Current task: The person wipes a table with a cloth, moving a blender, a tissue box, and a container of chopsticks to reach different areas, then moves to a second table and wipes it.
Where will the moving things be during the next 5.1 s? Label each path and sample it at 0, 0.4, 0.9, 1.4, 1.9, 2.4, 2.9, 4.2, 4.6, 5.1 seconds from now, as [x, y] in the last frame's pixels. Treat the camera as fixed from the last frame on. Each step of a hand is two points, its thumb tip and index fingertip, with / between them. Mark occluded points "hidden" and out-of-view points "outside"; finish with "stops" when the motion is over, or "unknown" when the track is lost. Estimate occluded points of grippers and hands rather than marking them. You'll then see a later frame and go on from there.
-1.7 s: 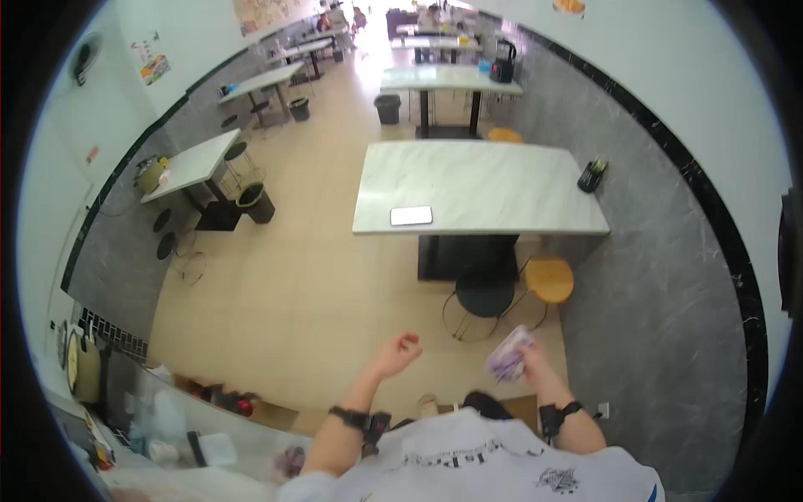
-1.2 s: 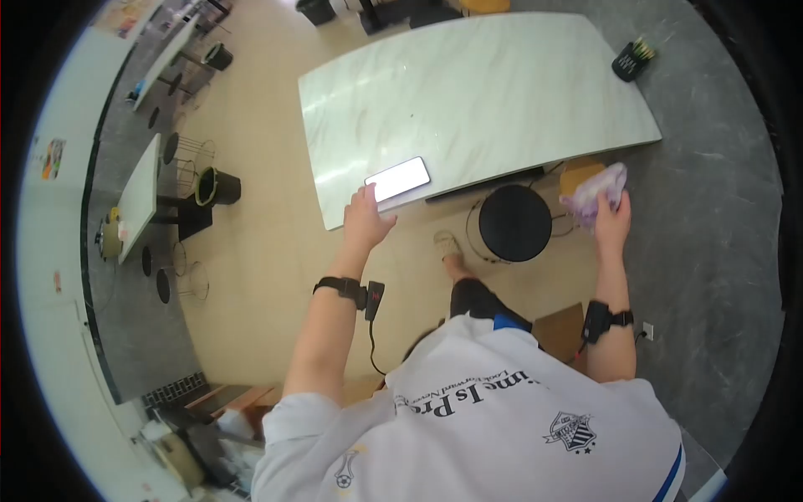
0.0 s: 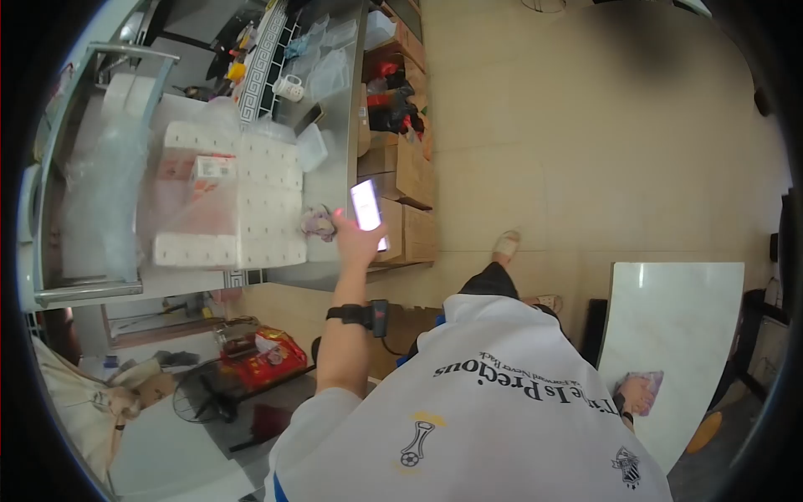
purple and white cloth: [641, 390] [629, 365] [615, 363] [647, 301] [648, 393] [710, 278] [655, 318] [719, 321] [726, 339] [616, 375]
smartphone with lit screen: [368, 213] [326, 180] [326, 179] [351, 185] [388, 194] [445, 209] hidden hidden hidden hidden
left hand: [381, 225]/[337, 207] [341, 191]/[316, 184] [336, 185]/[326, 183] [477, 156]/[469, 128] [626, 259]/[630, 250] [558, 224]/[558, 217] [630, 256]/[625, 254] [628, 239]/[620, 244] [631, 244]/[621, 248] [634, 241]/[624, 238]
right hand: [638, 382]/[646, 393] [628, 360]/[638, 368] [625, 353]/[633, 375] [640, 287]/[662, 293] [651, 385]/[665, 398] [704, 265]/[721, 267] [647, 307]/[668, 309] [720, 321]/[731, 306] [725, 320]/[734, 320] [617, 352]/[631, 360]

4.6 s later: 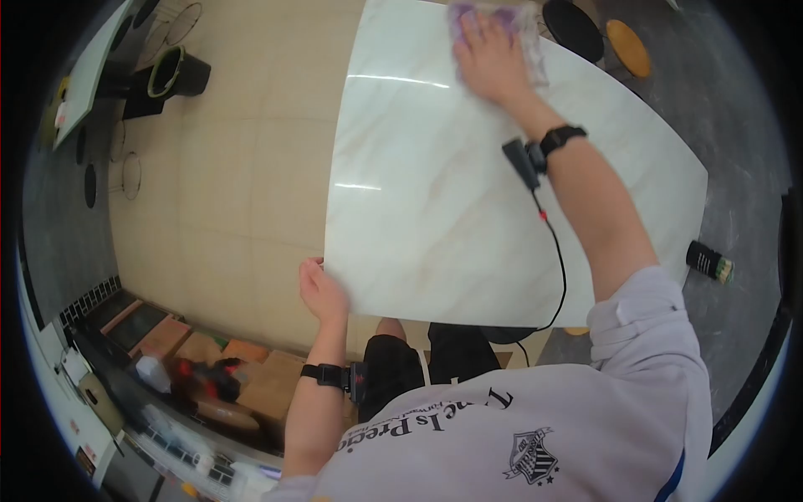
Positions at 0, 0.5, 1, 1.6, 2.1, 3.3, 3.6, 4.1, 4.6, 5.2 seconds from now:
purple and white cloth: [497, 40] [491, 296] [567, 65] [560, 298] [616, 94] [647, 133] [617, 284] [660, 214] [665, 227] [682, 205]
left hand: [310, 261]/[321, 262] [308, 251]/[314, 247] [305, 256]/[307, 258] [301, 245]/[305, 249] [299, 251]/[300, 256] [288, 254]/[281, 256] [308, 239]/[285, 239] [557, 193]/[577, 135] [550, 195]/[569, 133] [552, 197]/[566, 131]
right hand: [461, 44]/[467, 20] [454, 298]/[477, 267] [546, 39]/[553, 31] [538, 295]/[554, 270] [605, 68]/[611, 60] [640, 105]/[645, 95] [602, 283]/[611, 262] [650, 204]/[659, 185] [653, 221]/[663, 203] [677, 194]/[684, 178]

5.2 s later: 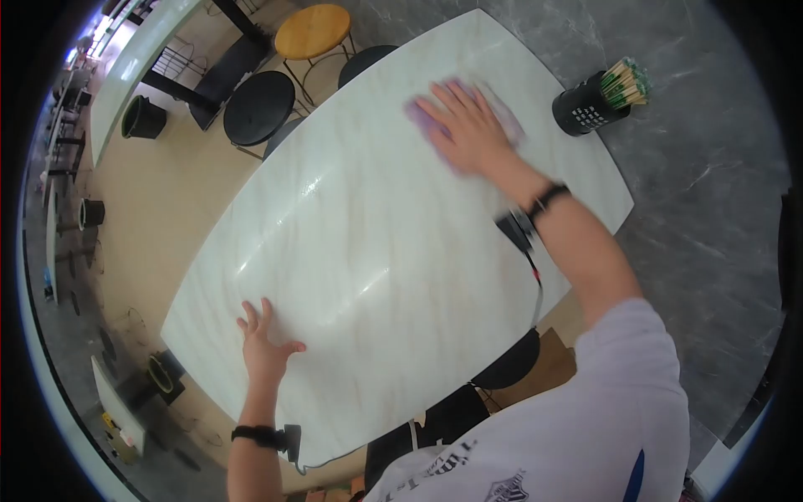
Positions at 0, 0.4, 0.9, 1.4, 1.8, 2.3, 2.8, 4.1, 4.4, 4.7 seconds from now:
purple and white cloth: [462, 123] [484, 127] [603, 186] [586, 247] [503, 119] [452, 38] [252, 211] [283, 224] [433, 96] [528, 65]
left hand: [304, 352]/[263, 299] [298, 354]/[261, 301] [297, 353]/[261, 299] [300, 352]/[262, 299] [303, 354]/[262, 302] [308, 353]/[268, 301] [302, 353]/[263, 308] [293, 461]/[304, 468] [288, 464]/[297, 468] [287, 460]/[294, 464]
right hand: [437, 128]/[423, 99] [454, 133]/[447, 102] [585, 170]/[594, 148] [576, 244]/[598, 230] [471, 126]/[472, 100] [420, 32]/[426, 14] [230, 242]/[220, 209] [270, 246]/[255, 215] [410, 108]/[401, 79] [502, 62]/[505, 40]

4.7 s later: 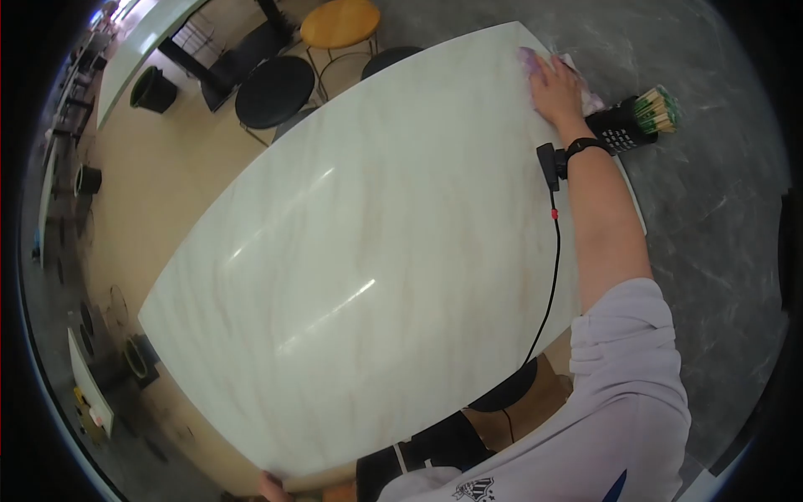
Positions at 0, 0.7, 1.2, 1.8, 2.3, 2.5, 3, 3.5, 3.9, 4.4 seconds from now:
purple and white cloth: [560, 82] [286, 274] [191, 374] [361, 272] [571, 165] [569, 158] [367, 320] [248, 440] [351, 420] [624, 215]
left hand: [259, 467]/[267, 471] [271, 470]/[277, 467] [277, 471]/[273, 462] [272, 469]/[274, 466] [263, 466]/[264, 462] [261, 464]/[265, 462] [267, 470]/[275, 464] [263, 473]/[271, 459] [263, 466]/[261, 454] [255, 465]/[258, 458]
right hand: [534, 75]/[539, 54] [259, 283]/[254, 247] [186, 389]/[170, 371] [329, 307]/[314, 275] [564, 169]/[557, 141] [560, 163]/[557, 135] [334, 319]/[338, 286] [248, 456]/[230, 442] [331, 441]/[316, 422] [607, 209]/[614, 184]

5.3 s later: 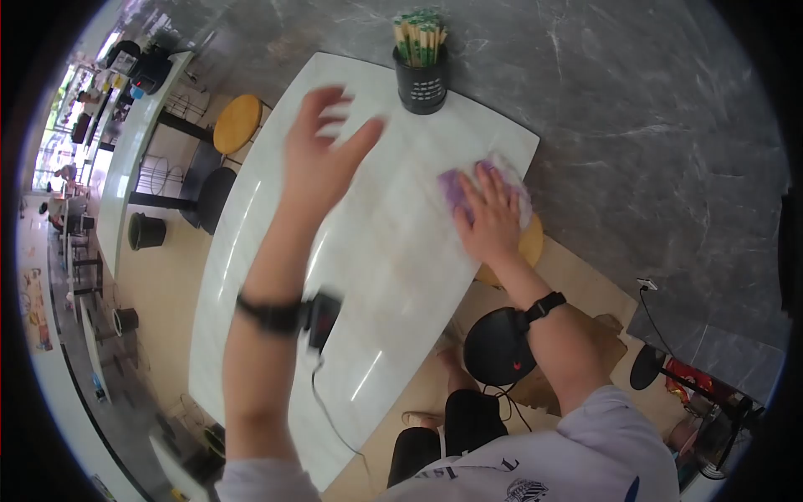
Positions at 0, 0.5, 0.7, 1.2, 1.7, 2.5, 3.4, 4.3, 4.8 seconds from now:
purple and white cloth: [486, 195] [478, 125] [409, 100] [463, 210] [501, 161] [318, 451] [247, 473] [145, 376] [95, 272]
black chopstick container: [422, 73] [361, 61] [310, 76] [415, 69] stops
left hand: [381, 125]/[342, 93] [386, 67]/[335, 49] [333, 79]/[286, 58] [435, 84]/[392, 55] [360, 207]/[323, 172] outside outside [181, 425]/[184, 423] [150, 390]/[154, 389]
right hand: [459, 212]/[459, 177] [445, 132]/[451, 104] [374, 117]/[373, 92] [430, 236]/[428, 202] [479, 171]/[485, 142] [309, 460]/[295, 443] [236, 470]/[234, 461] [137, 370]/[136, 362] [90, 271]/[93, 260]

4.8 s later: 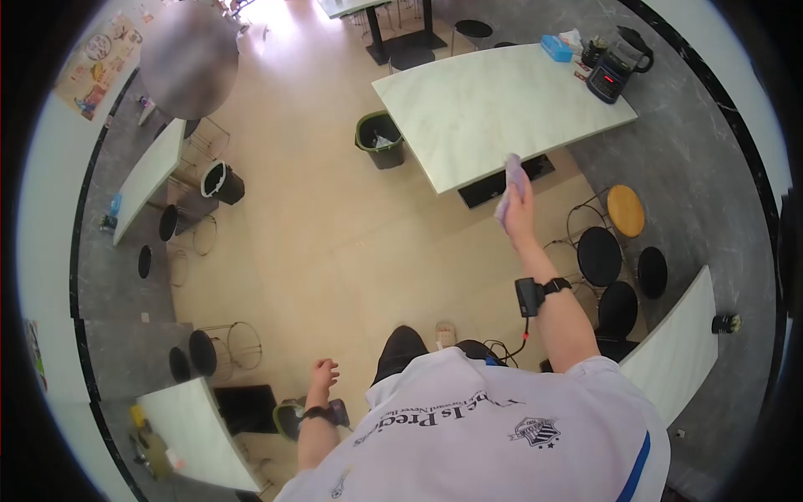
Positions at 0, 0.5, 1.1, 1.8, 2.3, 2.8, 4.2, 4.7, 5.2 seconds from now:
purple and white cloth: [511, 191] [448, 167] [411, 113] [439, 152] [454, 137] [415, 79] [438, 78] [512, 160] [470, 85]
left hand: [330, 361]/[331, 360] [367, 221]/[366, 223] [414, 176]/[420, 180] [389, 127]/[390, 134] [399, 121]/[398, 130] stops
right hand: [516, 185]/[516, 172] [430, 174]/[440, 156] [392, 117]/[398, 101] [425, 165]/[430, 145] [441, 144]/[450, 126] [400, 81]/[406, 69] [425, 78]/[430, 66] [502, 171]/[510, 153] [456, 82]/[465, 71]

